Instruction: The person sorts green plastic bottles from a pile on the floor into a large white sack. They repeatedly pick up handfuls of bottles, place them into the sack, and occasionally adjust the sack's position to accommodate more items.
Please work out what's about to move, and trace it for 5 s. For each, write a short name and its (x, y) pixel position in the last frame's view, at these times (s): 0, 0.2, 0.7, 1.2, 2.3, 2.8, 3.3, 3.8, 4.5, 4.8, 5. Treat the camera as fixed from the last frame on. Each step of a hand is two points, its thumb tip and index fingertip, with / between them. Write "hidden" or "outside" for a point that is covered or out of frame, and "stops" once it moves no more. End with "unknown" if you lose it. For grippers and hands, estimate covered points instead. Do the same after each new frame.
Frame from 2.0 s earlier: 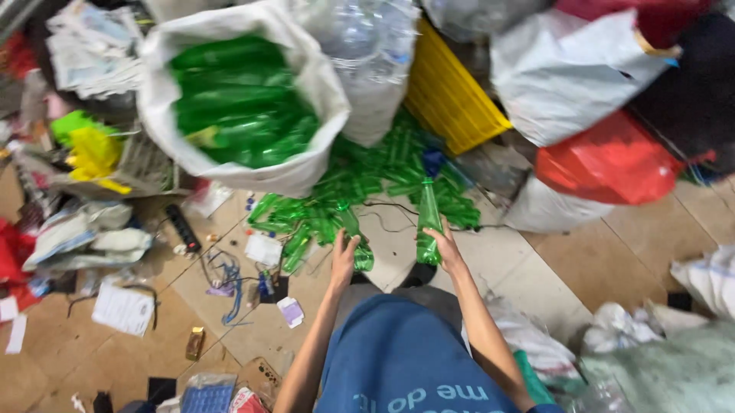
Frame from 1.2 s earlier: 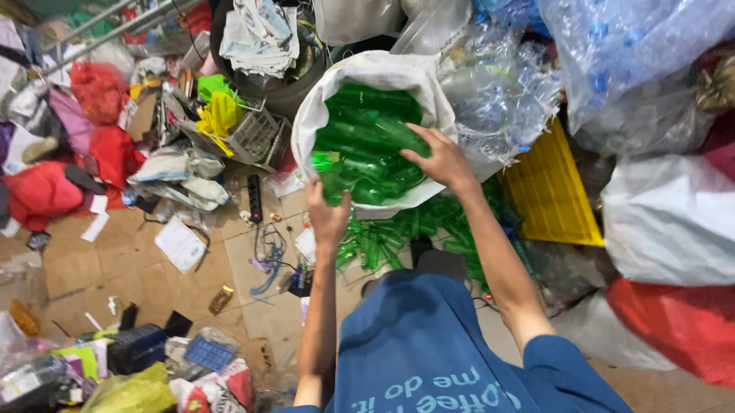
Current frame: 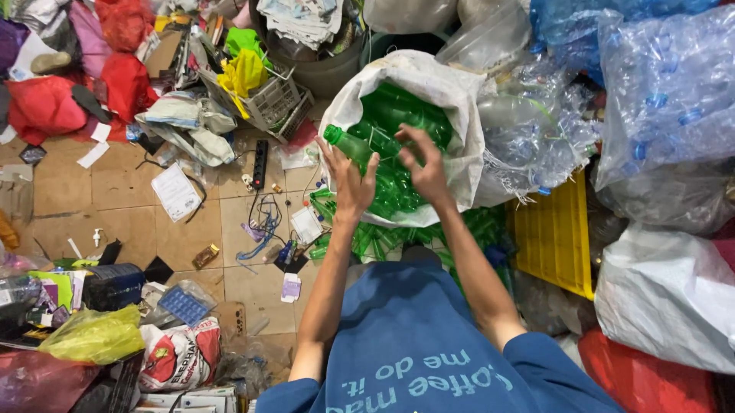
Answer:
large white woven sack: (402, 138) (402, 138) (405, 132) (407, 134) (395, 169) stops
green plastic bottle: (354, 147) (361, 154) (393, 157) hidden hidden hidden hidden hidden hidden hidden hidden
green plastic bottle: hidden hidden hidden hidden hidden hidden hidden hidden (459, 312) (484, 310) (453, 294)
green plastic bottle: hidden hidden hidden hidden hidden hidden hidden hidden (507, 350) (542, 364) (552, 364)
left hand: (377, 156)/(367, 147) (389, 163)/(381, 145) (350, 178)/(342, 149) (339, 185)/(339, 150) (388, 256)/(384, 240) (439, 271)/(441, 260) (470, 306)/(471, 300) (466, 310)/(475, 294) (461, 326)/(448, 309) (481, 334)/(469, 306) (451, 316)/(442, 298)
right hand: (401, 152)/(401, 126) (390, 190)/(394, 159) (409, 177)/(416, 149) (372, 162)/(367, 136) (485, 306)/(499, 297) (454, 390)/(461, 388) (497, 351)/(506, 342) (481, 328)/(487, 314) (504, 365)/(513, 364) (524, 372)/(541, 377) (536, 368)/(545, 376)

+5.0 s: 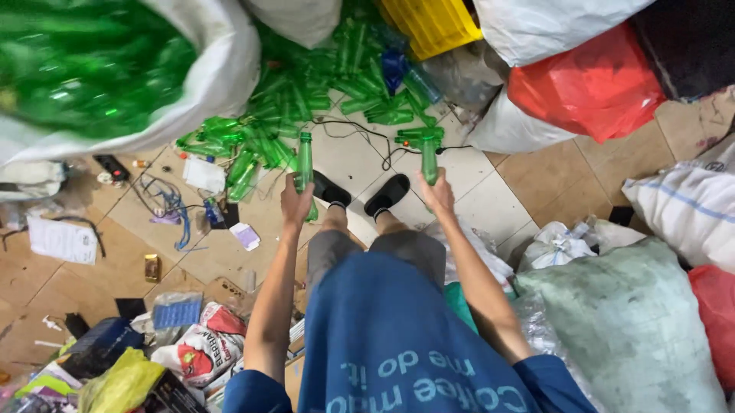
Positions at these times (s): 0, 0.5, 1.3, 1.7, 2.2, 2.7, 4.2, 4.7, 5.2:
large white woven sack: (115, 69) (115, 69) (115, 69) (115, 69) (115, 69) (115, 69) (163, 34) (178, 46) (178, 46)
green plastic bottle: (303, 162) (244, 152) (18, 188) outside outside outside hidden hidden hidden
green plastic bottle: (430, 157) (357, 106) (154, 77) outside hidden hidden hidden hidden hidden
left hand: (314, 184)/(298, 173) (267, 175)/(250, 164) (85, 189)/(42, 196) (28, 175)/outside outside outside outside (4, 167)/outside (173, 189)/(157, 173)
right hand: (416, 172)/(433, 172) (343, 133)/(354, 117) (158, 107)/(155, 70) (12, 96)/outside outside outside (36, 135)/(8, 118) (30, 137)/outside (217, 94)/(197, 71)

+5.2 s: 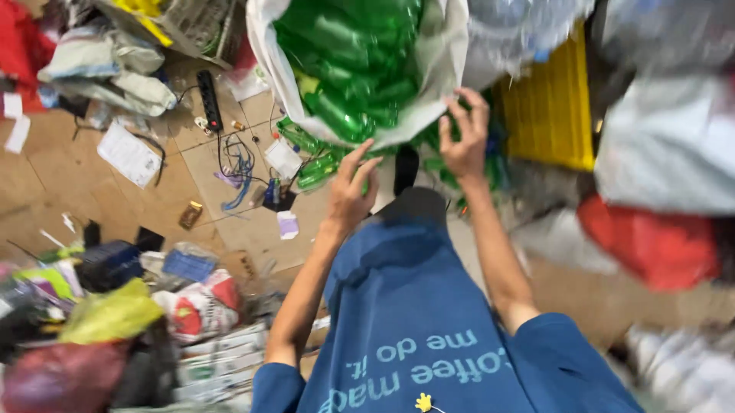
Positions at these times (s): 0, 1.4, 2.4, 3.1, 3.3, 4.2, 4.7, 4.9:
green plastic bottle: hidden hidden hidden (448, 158) (426, 162) (367, 179) (328, 200) (311, 202)
green plastic bottle: hidden (516, 167) (480, 174) (485, 178) (493, 183) (450, 179) (399, 158) (405, 154)
left hand: (372, 169)/(377, 154) (457, 175)/(463, 165) unknown
right hand: (444, 118)/(446, 99) (507, 220)/(518, 208) (474, 187)/(484, 177) (474, 181)/(487, 176) (481, 187)/(494, 181) (437, 184)/(446, 172) (397, 170)/(405, 145) (399, 166)/(410, 139)

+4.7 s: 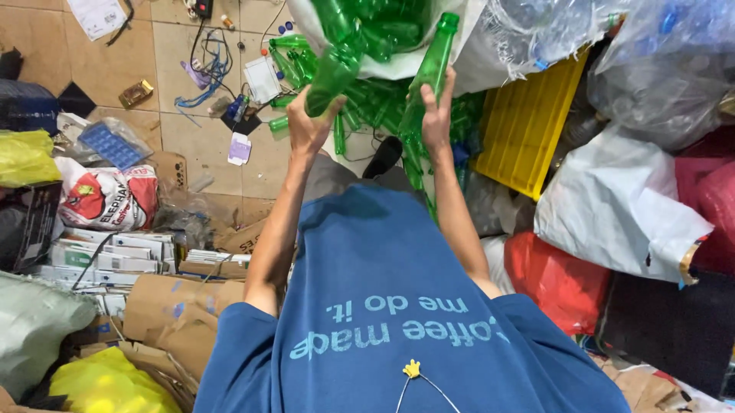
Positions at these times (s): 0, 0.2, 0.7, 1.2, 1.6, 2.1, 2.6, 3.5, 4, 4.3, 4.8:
large white woven sack: (385, 29) (385, 29) (385, 29) (385, 29) (385, 29) (385, 29) (385, 29) (385, 29) (443, 29) (426, 22) (422, 20)
green plastic bottle: (332, 78) (312, 63) (323, 42) (342, 42) (339, 32) outside outside (472, 79) (455, 42) hidden hidden
green plastic bottle: (430, 76) (444, 65) (439, 48) (418, 58) (425, 40) outside hidden hidden hidden hidden hidden
left hand: (345, 96)/(331, 90) (329, 81)/(319, 73) (335, 61)/(315, 44) (340, 59)/(320, 31) (336, 43)/(318, 21) outside (342, 4)/outside (426, 130)/(442, 81) outside outside outside
right hand: (424, 85)/(443, 63) (434, 71)/(458, 47) (418, 68)/(453, 28) (405, 79)/(432, 35) (415, 69)/(449, 17) (439, 42)/outside outside (453, 108)/(478, 83) (447, 77)/(480, 27) (454, 29)/outside outside

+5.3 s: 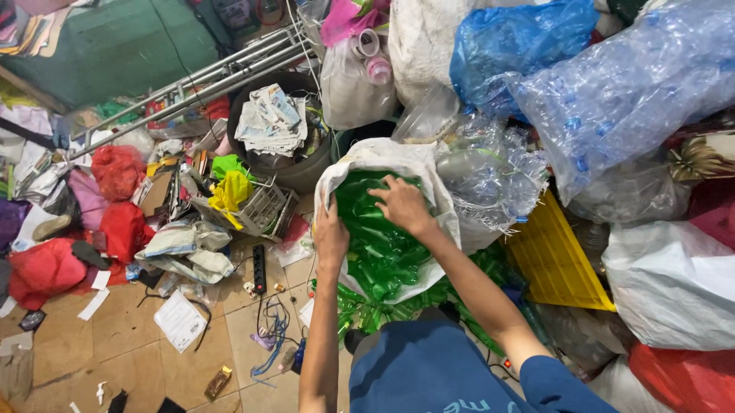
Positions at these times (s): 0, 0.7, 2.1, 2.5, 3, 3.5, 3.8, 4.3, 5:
large white woven sack: (387, 220) (402, 230) stops
green plastic bottle: hidden hidden hidden hidden hidden (442, 334) (449, 370) (464, 377) (435, 361)
green bottle with yellow label: hidden hidden hidden hidden hidden (481, 349) (509, 373) (581, 405) outside
left hand: (336, 221)/(331, 192) (338, 224)/(337, 200) (443, 353)/(446, 350) (464, 293)/(469, 282) (456, 310)/(450, 291) (454, 324)/(435, 316) (461, 352)/(442, 346) (476, 363)/(455, 348) (426, 343)/(423, 330)
right hand: (378, 207)/(370, 191) (373, 212)/(365, 189) (481, 401)/(485, 386) (471, 326)/(481, 317) (454, 335)/(463, 328) (459, 365)/(465, 361) (479, 388)/(480, 377) (530, 378)/(528, 365) (497, 345)/(482, 342)

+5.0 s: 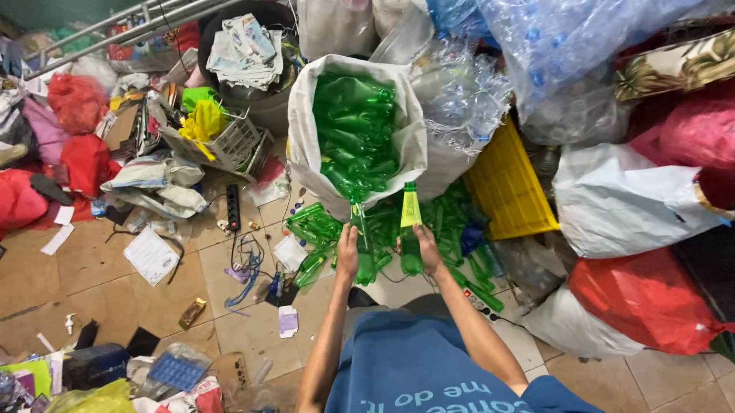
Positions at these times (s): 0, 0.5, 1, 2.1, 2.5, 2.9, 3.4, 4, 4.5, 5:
large white woven sack: (356, 132) (356, 132) (356, 132) (328, 128) (332, 125) (337, 122) (326, 115) (321, 113) (317, 111) (320, 116)
green plastic bottle: (362, 245) (328, 187) (343, 192) (380, 115) (381, 124) (382, 133) (374, 124) (361, 117) hidden hidden
green bottle with yellow label: (410, 228) (391, 134) (343, 96) (342, 81) (342, 81) (342, 81) (342, 81) (342, 81) hidden hidden
left hand: (353, 228)/(355, 222) (342, 196)/(326, 186) (355, 191)/(338, 183) (387, 135)/(369, 111) (388, 143)/(369, 123) (381, 154)/(369, 130) (380, 143)/(365, 117) (372, 141)/(366, 116) (297, 180)/(281, 186) (284, 176)/(286, 176)
right hand: (414, 225)/(403, 227) (401, 163)/(397, 160) (348, 143)/(364, 130) (392, 131)/(394, 124) (399, 132)/(400, 137) (408, 126)/(410, 132) (379, 105)/(397, 91) (380, 70)/(381, 66) (317, 95)/(321, 65) (307, 146)/(293, 118)

